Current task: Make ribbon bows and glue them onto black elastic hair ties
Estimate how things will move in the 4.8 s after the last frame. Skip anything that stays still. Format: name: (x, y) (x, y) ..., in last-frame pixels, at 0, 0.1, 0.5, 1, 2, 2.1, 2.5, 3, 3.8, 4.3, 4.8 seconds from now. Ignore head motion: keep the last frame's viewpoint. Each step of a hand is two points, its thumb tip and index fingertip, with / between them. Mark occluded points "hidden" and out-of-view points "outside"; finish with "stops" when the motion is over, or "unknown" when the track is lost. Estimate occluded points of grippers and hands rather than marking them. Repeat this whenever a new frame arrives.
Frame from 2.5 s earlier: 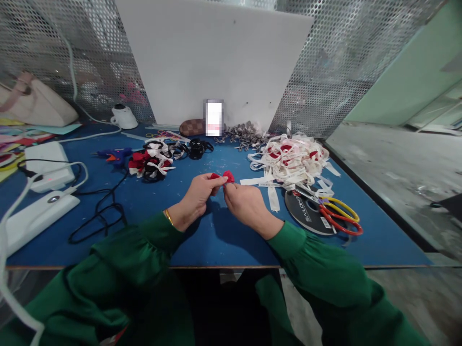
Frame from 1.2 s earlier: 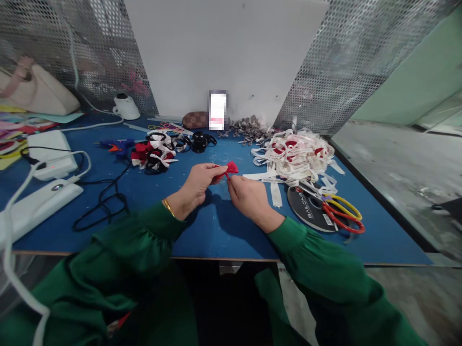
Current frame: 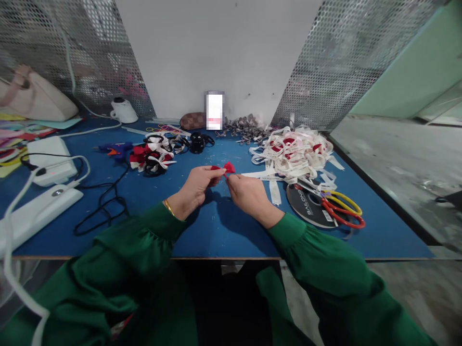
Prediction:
red ribbon bow: (227, 169) (227, 167) (228, 170) (228, 183) (228, 178) (228, 176) (229, 177) (229, 181) (230, 171) (225, 178) (226, 176)
left hand: (229, 171)/(221, 176) (228, 170)/(221, 174) (231, 168)/(225, 176) (239, 178)/(232, 182) (232, 167)/(227, 176) (231, 166)/(226, 174) (226, 158)/(227, 174) (235, 168)/(227, 177) (231, 167)/(225, 173) (236, 174)/(230, 180) (235, 171)/(228, 178)
right hand: (229, 182)/(230, 186) (229, 181)/(230, 185) (236, 164)/(234, 177) (233, 172)/(233, 176) (234, 169)/(236, 176) (234, 169)/(236, 174) (231, 171)/(235, 177) (230, 173)/(233, 178) (248, 154)/(239, 171) (233, 170)/(234, 174) (234, 167)/(234, 172)

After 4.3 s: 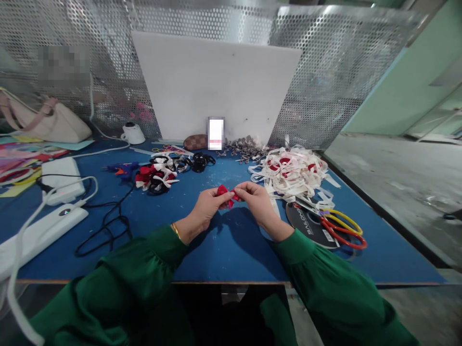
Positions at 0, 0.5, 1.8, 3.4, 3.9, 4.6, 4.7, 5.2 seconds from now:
red ribbon bow: (227, 197) (228, 195) (238, 142) (237, 150) stops
long red ribbon strip: hidden hidden hidden (323, 143) (327, 92) (247, 186) (248, 193) (236, 211)
left hand: (237, 193)/(232, 199) (236, 191)/(230, 197) (220, 178)/(221, 188) (227, 194)/(228, 193) (228, 194)/(228, 192) (231, 182)/(242, 188) (237, 189)/(243, 191) (229, 180)/(234, 186)
right hand: (235, 190)/(236, 193) (236, 187)/(236, 192) (254, 170)/(250, 168) (342, 124)/(334, 122) (366, 56)/(347, 35) (262, 152)/(260, 140) (254, 160)/(251, 150) (238, 175)/(232, 174)

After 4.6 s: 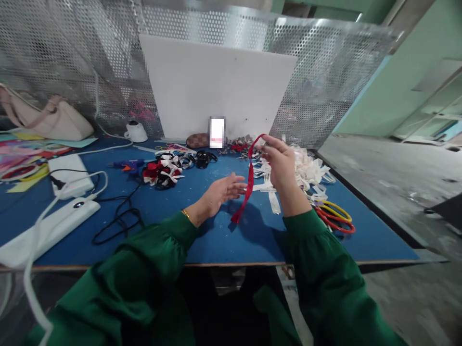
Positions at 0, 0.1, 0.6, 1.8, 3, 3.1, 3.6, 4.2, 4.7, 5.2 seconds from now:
long red ribbon strip: (250, 179) (251, 185) (241, 200) (233, 203) (237, 207) stops
left hand: (237, 174)/(245, 181) (242, 180)/(246, 183) (235, 173)/(238, 179) (236, 176)/(232, 178) (234, 184)/(235, 187) (233, 185)/(235, 188) (237, 183)/(237, 187) (235, 183)/(236, 182) (231, 185)/(232, 187) (233, 184)/(232, 186)
right hand: (264, 147)/(262, 136) (256, 155)/(253, 145) (243, 167)/(237, 167) (236, 173)/(240, 181) (237, 181)/(234, 187) (237, 182)/(235, 188) (240, 181)/(236, 185) stops

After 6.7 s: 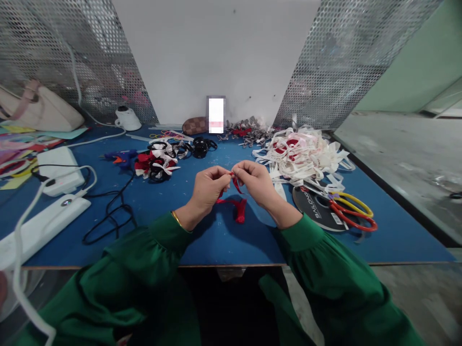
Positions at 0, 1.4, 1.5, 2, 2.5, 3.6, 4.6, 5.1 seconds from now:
left hand: (231, 178)/(230, 180) (231, 178)/(231, 179) (231, 177)/(231, 178) (230, 175)/(233, 176) (230, 165)/(230, 175) (229, 169)/(231, 166) (236, 174)/(235, 174) (233, 178)/(234, 177)
right hand: (234, 169)/(234, 177) (245, 164)/(244, 168) (252, 159)/(251, 163) (237, 167)/(237, 170) (237, 174)/(232, 176) (240, 168)/(240, 171) (237, 170)/(235, 173) (236, 173)/(233, 177)

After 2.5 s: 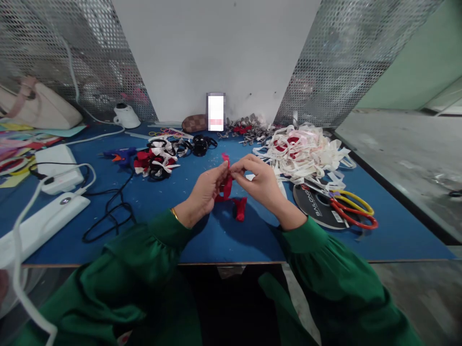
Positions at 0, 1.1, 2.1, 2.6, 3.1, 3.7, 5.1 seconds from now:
left hand: (231, 163)/(231, 173) (230, 166)/(232, 164) (236, 172)/(235, 172) (234, 176)/(235, 175) (234, 177)/(235, 176) (233, 176)/(234, 175) (231, 173)/(230, 170)
right hand: (237, 172)/(232, 174) (241, 165)/(240, 169) (238, 168)/(235, 171) (236, 171)/(233, 175) (238, 173)/(236, 177) (238, 171)/(235, 176) (252, 154)/(253, 156)

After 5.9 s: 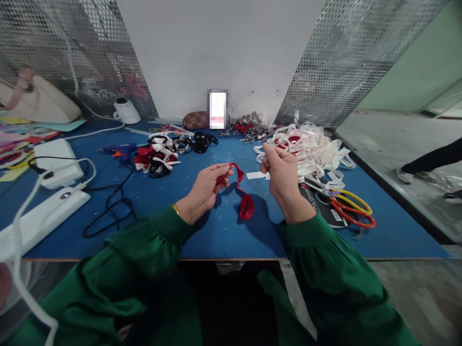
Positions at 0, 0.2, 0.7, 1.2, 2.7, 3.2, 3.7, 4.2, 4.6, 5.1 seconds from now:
left hand: (231, 168)/(231, 167) (232, 170)/(232, 169) (243, 181)/(243, 183) (238, 168)/(239, 174) (235, 164)/(234, 171) (235, 166)/(231, 168) (240, 167)/(238, 173) (238, 170)/(237, 170) (237, 173)/(237, 174) (236, 176)/(237, 176)
right hand: (262, 142)/(267, 162) (259, 144)/(262, 160) (266, 152)/(260, 136) (240, 167)/(237, 171) (239, 168)/(240, 170) (242, 167)/(238, 171) (245, 166)/(239, 169) (241, 163)/(238, 166) (237, 168)/(236, 173) (240, 169)/(238, 177)

